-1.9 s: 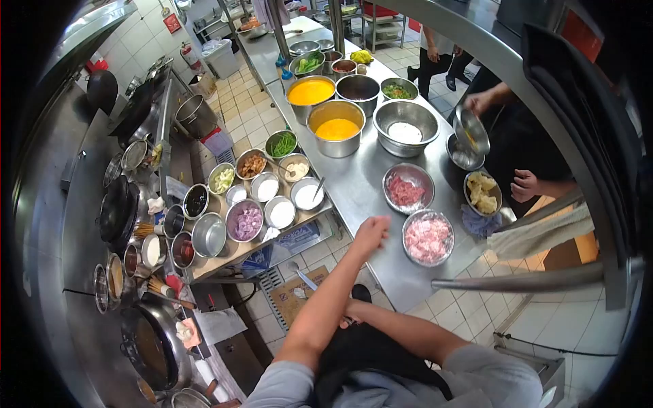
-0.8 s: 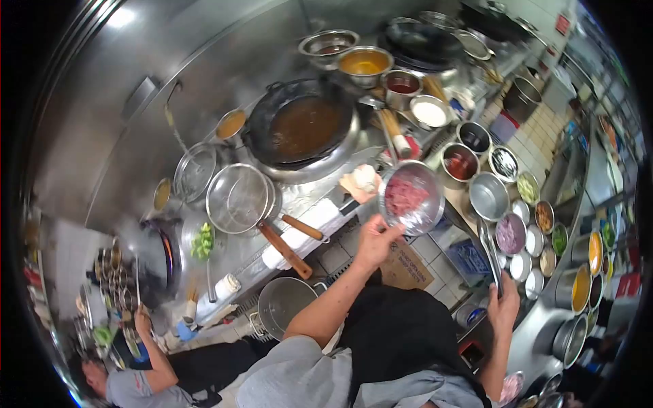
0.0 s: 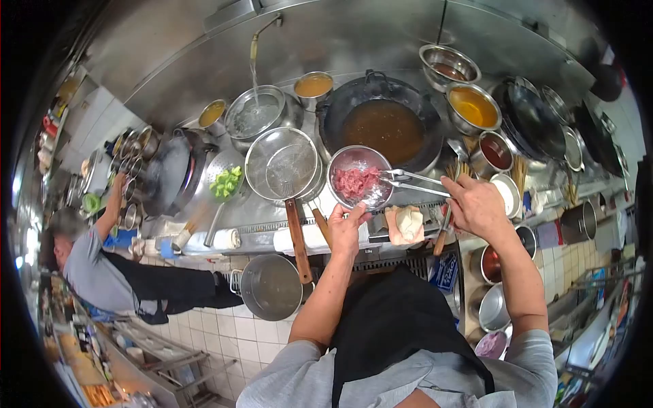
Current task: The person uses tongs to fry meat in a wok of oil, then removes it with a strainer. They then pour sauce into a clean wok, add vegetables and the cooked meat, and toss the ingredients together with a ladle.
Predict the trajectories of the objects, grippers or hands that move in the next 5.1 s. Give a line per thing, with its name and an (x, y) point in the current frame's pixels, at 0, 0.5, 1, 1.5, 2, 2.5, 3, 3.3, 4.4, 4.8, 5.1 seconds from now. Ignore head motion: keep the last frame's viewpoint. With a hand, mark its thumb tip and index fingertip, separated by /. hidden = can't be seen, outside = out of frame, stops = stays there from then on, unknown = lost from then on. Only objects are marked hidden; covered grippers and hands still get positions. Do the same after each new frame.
small steel meat bowl: (360, 178) (343, 180) (332, 174) (333, 165) (321, 167) (328, 167) (328, 172) (335, 172) (335, 181) (345, 178) (358, 174)
metal tongs: (418, 183) (415, 147) (423, 126) (377, 154) (400, 145) (371, 159) (384, 139) (393, 126) (427, 153) (419, 139) (392, 172)
left hand: (361, 204)/(355, 210) (348, 200)/(344, 207) (336, 198)/(331, 206) (338, 192)/(333, 202) (328, 191)/(324, 199) (335, 192)/(330, 202) (335, 194)/(331, 202) (340, 195)/(335, 205) (336, 204)/(331, 214) (346, 203)/(339, 213) (357, 200)/(350, 210)
right hand: (454, 203)/(449, 181) (444, 159)/(440, 147) (441, 141)/(442, 131) (414, 162)/(403, 146) (423, 158)/(423, 145) (408, 167)/(398, 150) (410, 146)/(410, 140) (420, 138)/(417, 124) (450, 162)/(449, 152) (451, 153)/(446, 133) (435, 175)/(423, 160)

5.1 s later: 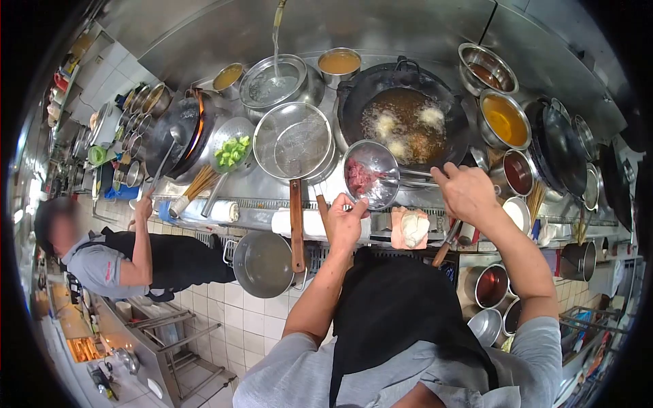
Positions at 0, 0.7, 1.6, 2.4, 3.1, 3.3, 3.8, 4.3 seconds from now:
small steel meat bowl: (371, 174) (352, 176) (358, 171) (343, 173) (363, 168) stops
metal tongs: (408, 178) (470, 152) (390, 173) (433, 143) (407, 170) (415, 156) (401, 164) (409, 159)
left hand: (365, 199)/(356, 209) (344, 197)/(338, 208) (355, 193)/(346, 203) (340, 192)/(333, 203) (359, 192)/(350, 203) stops
right hand: (454, 193)/(445, 173) (490, 177)/(492, 161) (431, 189)/(422, 168) (453, 154)/(453, 144) (446, 185)/(439, 165) (452, 178)/(445, 157) (441, 180)/(433, 159) (447, 177)/(440, 157)

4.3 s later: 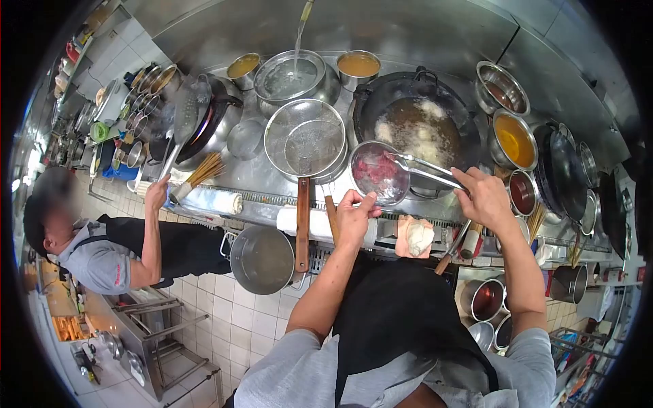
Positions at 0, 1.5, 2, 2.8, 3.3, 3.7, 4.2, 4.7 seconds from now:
small steel meat bowl: (380, 173) (388, 176) (384, 179) (420, 182) (396, 186) (412, 185) (382, 183) (320, 186)
metal tongs: (428, 170) (439, 175) (481, 159) (433, 182) (476, 172) (462, 179) (436, 178) (420, 163)
left hand: (373, 193)/(363, 203) (378, 197)/(369, 207) (372, 198)/(364, 209) (394, 202)/(384, 211) (373, 203)/(364, 214) (387, 204)/(376, 213) (365, 203)/(357, 213) (322, 209)/(316, 218)
right hand: (463, 192)/(458, 172) (474, 198)/(469, 174) (496, 184)/(500, 171) (467, 205)/(463, 183) (492, 193)/(494, 181) (484, 207)/(485, 184) (463, 203)/(459, 182) (438, 186)/(443, 175)

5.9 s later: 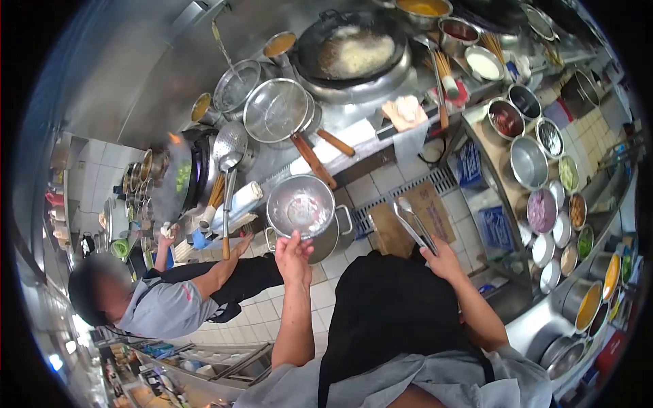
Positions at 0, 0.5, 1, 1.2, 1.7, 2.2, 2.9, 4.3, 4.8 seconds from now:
small steel meat bowl: (301, 207) (280, 247) (352, 271) (441, 304) (526, 334) (545, 342) stops
metal tongs: (415, 225) (347, 237) hidden hidden hidden hidden hidden hidden hidden
left hand: (295, 232)/(293, 242) (276, 265)/(273, 272) (333, 276)/(327, 278) (418, 309)/(415, 307) (513, 348)/(510, 340) (406, 407)/(410, 399) (363, 344)/(364, 337) (344, 363)/(342, 359) outside
right hand: (424, 248)/(432, 233) (348, 250)/(357, 264) (389, 289)/(390, 288) (412, 345)/(413, 340) (418, 379)/(420, 372) (427, 343)/(425, 341) (360, 367)/(359, 366) outside outside

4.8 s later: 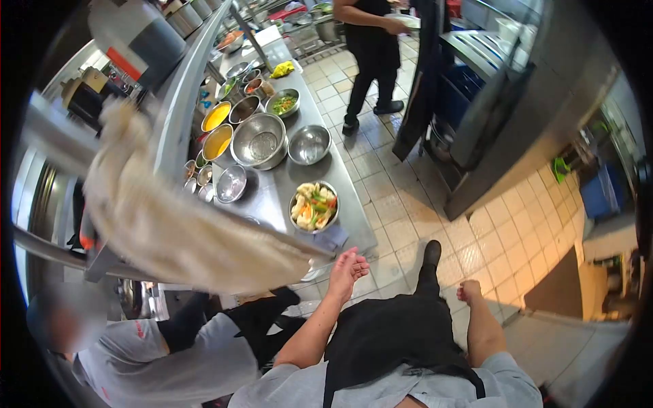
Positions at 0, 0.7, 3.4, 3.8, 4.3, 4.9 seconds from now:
left hand: (352, 256)/(355, 253) (330, 215)/(328, 218) outside outside outside outside
right hand: (461, 282)/(459, 283) (399, 129)/(400, 133) (451, 17)/(451, 20) outside outside outside

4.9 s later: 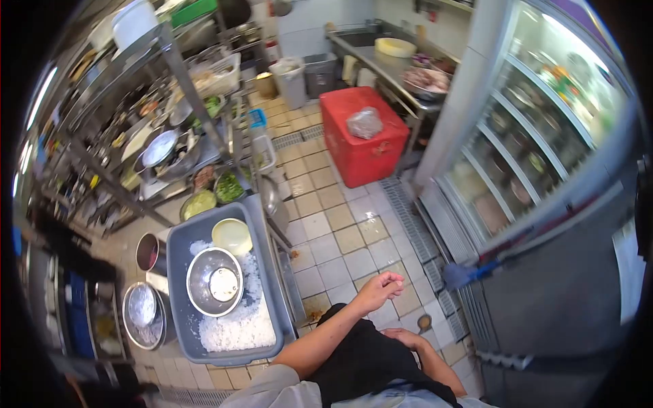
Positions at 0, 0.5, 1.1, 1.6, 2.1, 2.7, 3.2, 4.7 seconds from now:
left hand: (399, 282)/(403, 280) (332, 147)/(334, 148) (314, 63)/(322, 68) (273, 48)/(274, 51) (258, 52)/(258, 56) (235, 92)/(235, 96) (205, 97)/(207, 101) (133, 131)/(134, 131)
right hand: (384, 334)/(379, 334) (374, 202)/(375, 208) (302, 83)/(303, 85) (337, 103)/(339, 104) (306, 77)/(308, 78) (246, 52)/(248, 54) (210, 70)/(211, 71) (138, 109)/(139, 111)

